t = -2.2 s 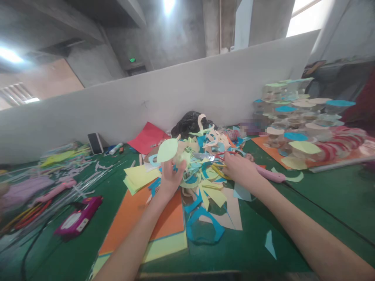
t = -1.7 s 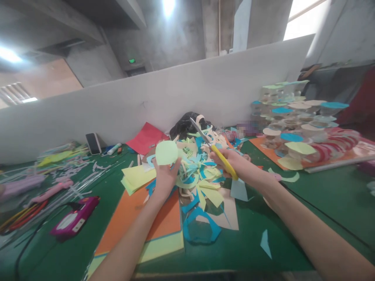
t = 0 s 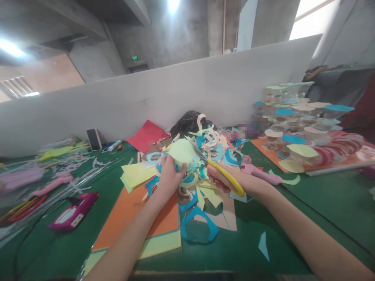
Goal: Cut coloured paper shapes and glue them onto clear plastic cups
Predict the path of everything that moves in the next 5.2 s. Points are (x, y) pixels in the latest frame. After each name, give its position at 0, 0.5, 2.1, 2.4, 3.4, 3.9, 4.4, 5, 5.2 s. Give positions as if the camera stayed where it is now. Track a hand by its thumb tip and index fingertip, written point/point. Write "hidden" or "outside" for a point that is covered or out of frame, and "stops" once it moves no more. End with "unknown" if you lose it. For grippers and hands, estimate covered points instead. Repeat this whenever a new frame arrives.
scissors with red and yellow handles: (215, 168) (215, 167) hidden (217, 169) (214, 172) (217, 168) (216, 171) (214, 175) (214, 175)
left hand: (183, 163)/(180, 156) (184, 164)/(182, 155) (184, 163)/(180, 158) (184, 160)/(178, 158) (187, 163)/(181, 156) (185, 160)/(176, 154) (183, 161)/(172, 157) (186, 162)/(176, 159) (186, 162)/(177, 160)

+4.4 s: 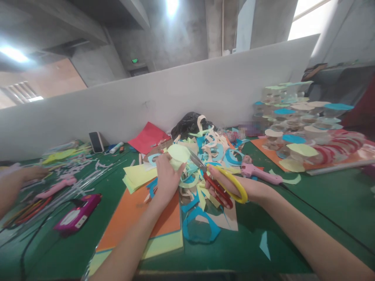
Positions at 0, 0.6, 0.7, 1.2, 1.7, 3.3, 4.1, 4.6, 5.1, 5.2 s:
scissors with red and yellow handles: (216, 172) (214, 176) (215, 175) (215, 174) (215, 174) (215, 179) (215, 179) (214, 178) stops
left hand: (184, 162)/(173, 158) (187, 163)/(177, 160) (187, 163)/(178, 161) (187, 164)/(181, 160) (185, 163)/(177, 154) (184, 161)/(174, 153) (184, 164)/(181, 161) (184, 162)/(180, 158) (185, 162)/(179, 154) (184, 162)/(178, 155)

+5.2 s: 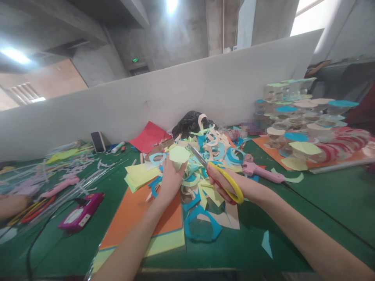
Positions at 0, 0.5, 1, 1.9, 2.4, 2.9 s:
right hand: (204, 166)/(213, 186) (205, 170)/(213, 194) (206, 168)/(210, 191) (203, 166)/(216, 196) (203, 167)/(214, 192) unknown

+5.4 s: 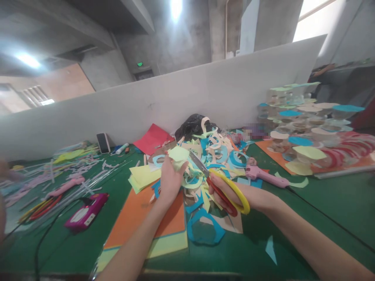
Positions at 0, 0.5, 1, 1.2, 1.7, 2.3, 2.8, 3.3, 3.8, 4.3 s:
clear plastic cup with light green paper top: (179, 157) (186, 156) stops
left hand: (186, 161)/(177, 158) (189, 164)/(185, 160) (188, 163)/(181, 157) (190, 164)/(183, 158) stops

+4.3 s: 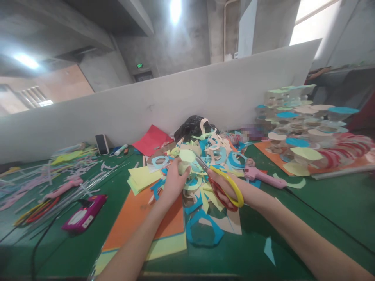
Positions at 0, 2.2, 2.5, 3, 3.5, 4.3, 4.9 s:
clear plastic cup with light green paper top: (186, 160) (187, 161) (187, 162) (186, 163) (185, 163) (190, 161) (201, 170)
left hand: (189, 167)/(184, 161) (191, 169)/(184, 166) (192, 168)/(184, 166) (192, 169)/(185, 164) (192, 169)/(185, 162) (196, 169)/(189, 169) (205, 178)/(200, 176)
right hand: (205, 170)/(216, 193) (205, 170)/(213, 197) (205, 172)/(210, 195) (204, 169)/(214, 195) (204, 171)/(220, 200) (213, 166)/(213, 165) (209, 172)/(200, 166)

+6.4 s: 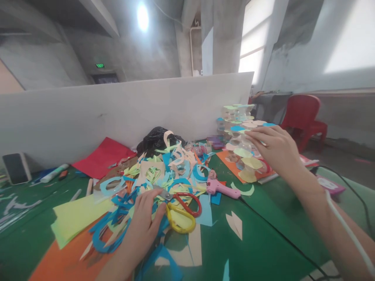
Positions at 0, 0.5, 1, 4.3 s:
clear plastic cup with light green paper top: (248, 141) (268, 123) hidden (249, 110)
right hand: (250, 138)/(246, 134) (272, 121)/(270, 118) (281, 129)/(278, 129) (251, 109)/(252, 109)

